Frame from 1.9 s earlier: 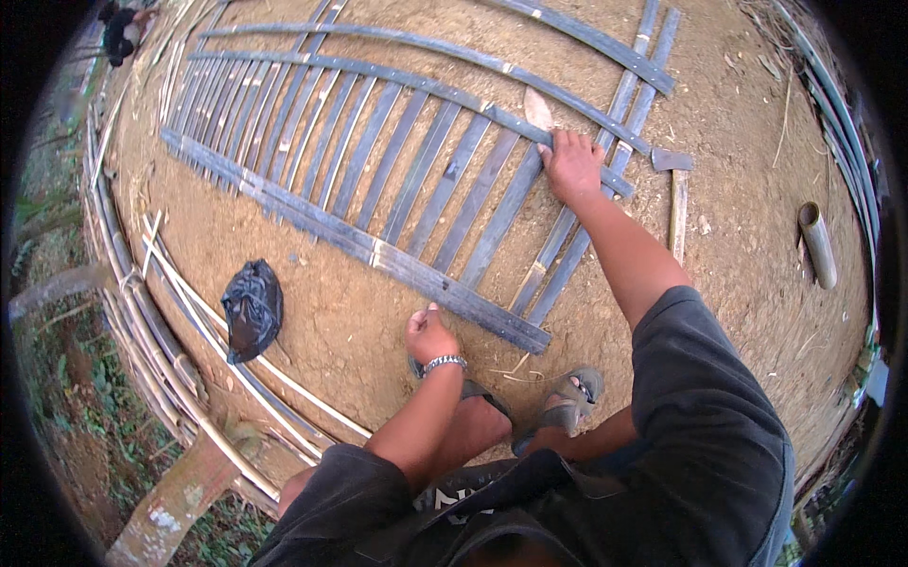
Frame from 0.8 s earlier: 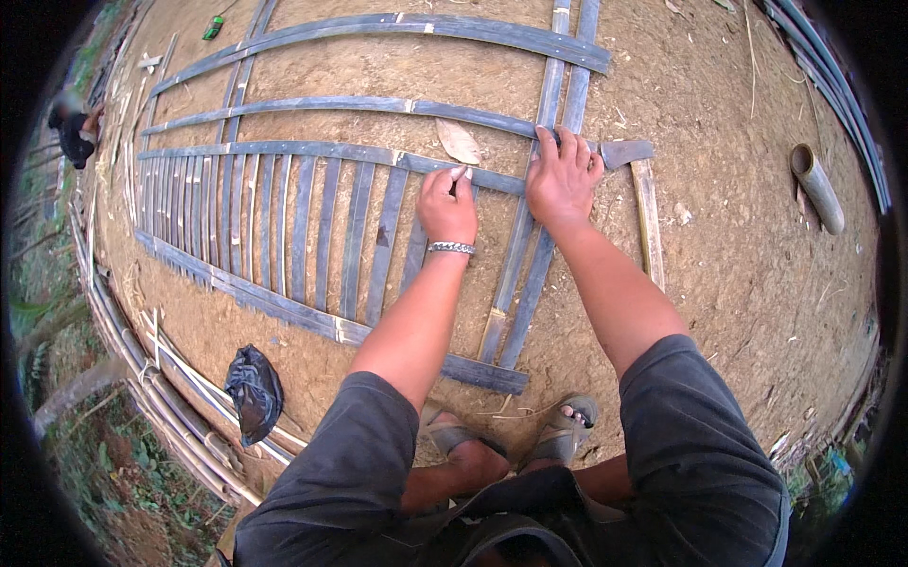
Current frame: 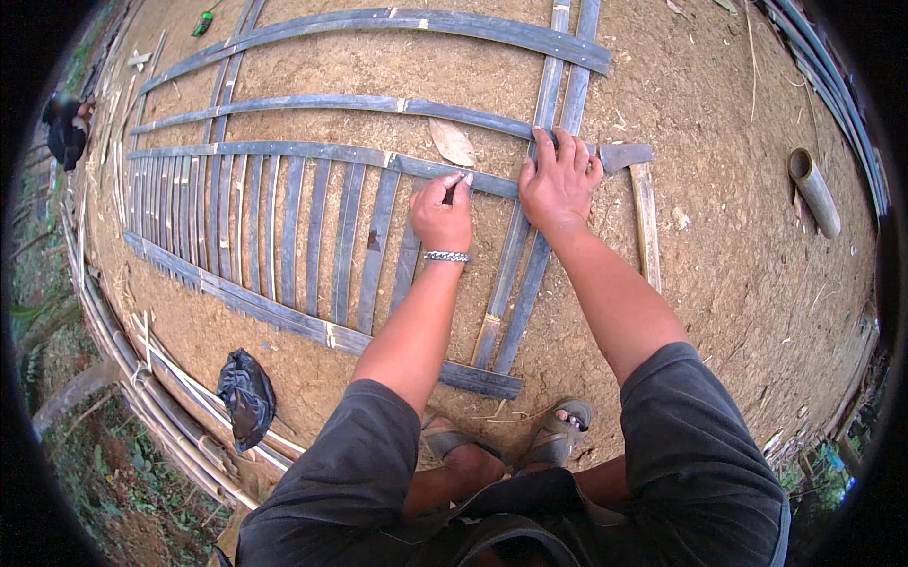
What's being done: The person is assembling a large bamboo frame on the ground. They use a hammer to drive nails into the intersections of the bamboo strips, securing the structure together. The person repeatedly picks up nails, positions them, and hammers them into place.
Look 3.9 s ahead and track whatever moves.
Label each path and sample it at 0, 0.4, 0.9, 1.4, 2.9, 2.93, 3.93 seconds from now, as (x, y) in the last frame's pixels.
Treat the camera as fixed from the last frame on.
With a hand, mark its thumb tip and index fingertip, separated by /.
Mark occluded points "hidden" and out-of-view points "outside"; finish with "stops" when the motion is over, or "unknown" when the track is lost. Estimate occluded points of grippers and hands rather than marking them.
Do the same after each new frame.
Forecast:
hatchet with wooden handle: (643, 201) (643, 201) (643, 201) (641, 196) (622, 155) (633, 147) (510, 190)
right hand: (531, 163)/(542, 129) (530, 163)/(541, 129) (531, 164)/(543, 130) (623, 216)/(651, 197) (625, 240)/(637, 216) (635, 236)/(646, 212) (540, 261)/(542, 218)

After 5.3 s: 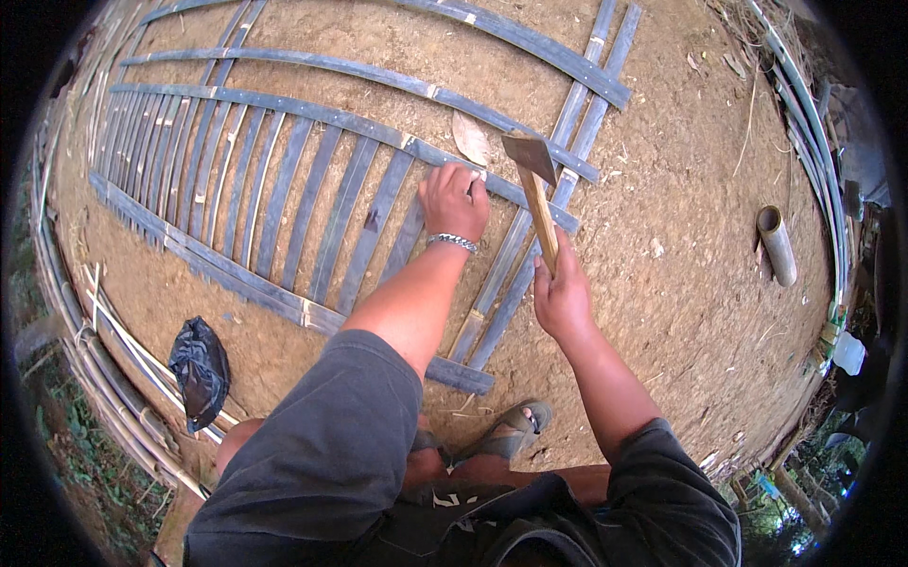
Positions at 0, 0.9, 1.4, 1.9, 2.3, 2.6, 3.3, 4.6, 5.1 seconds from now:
hatchet with wooden handle: (536, 197) (530, 191) (566, 136) (568, 128) (568, 132) (567, 133) (525, 206) (517, 210) (541, 213)
left hand: (479, 180)/(473, 178) (478, 181)/(471, 176) (455, 182)/(453, 163) (521, 230)/(523, 188) (533, 250)/(524, 187) (520, 266)/(524, 192) (514, 269)/(524, 200) stops
right hand: (538, 264)/(550, 223) (531, 252)/(544, 217) (539, 171)/(551, 157) (539, 171)/(555, 157) (541, 172)/(557, 158) (540, 173)/(553, 158) (536, 260)/(542, 225) (548, 260)/(547, 226) (548, 252)/(552, 221)

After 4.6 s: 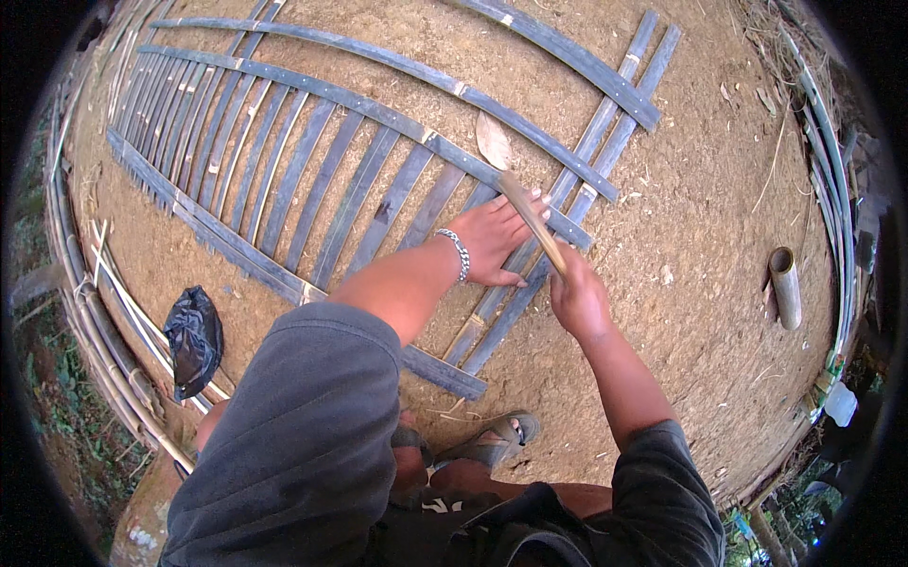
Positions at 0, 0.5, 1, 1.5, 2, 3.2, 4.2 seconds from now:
hatchet with wooden handle: (532, 218) (556, 225) (556, 211) (556, 210) (548, 192) (547, 186) (636, 260)
left hand: (526, 278)/(541, 209) (524, 279)/(541, 208) (525, 278)/(542, 209) (524, 280)/(540, 210) (525, 278)/(543, 206) (524, 278)/(542, 207) (479, 318)/(507, 261)
right hand: (556, 272)/(560, 238) (558, 265)/(565, 234) (561, 255)/(567, 228) (562, 260)/(571, 235) (568, 257)/(574, 237) (569, 252)/(571, 229) (604, 312)/(636, 297)

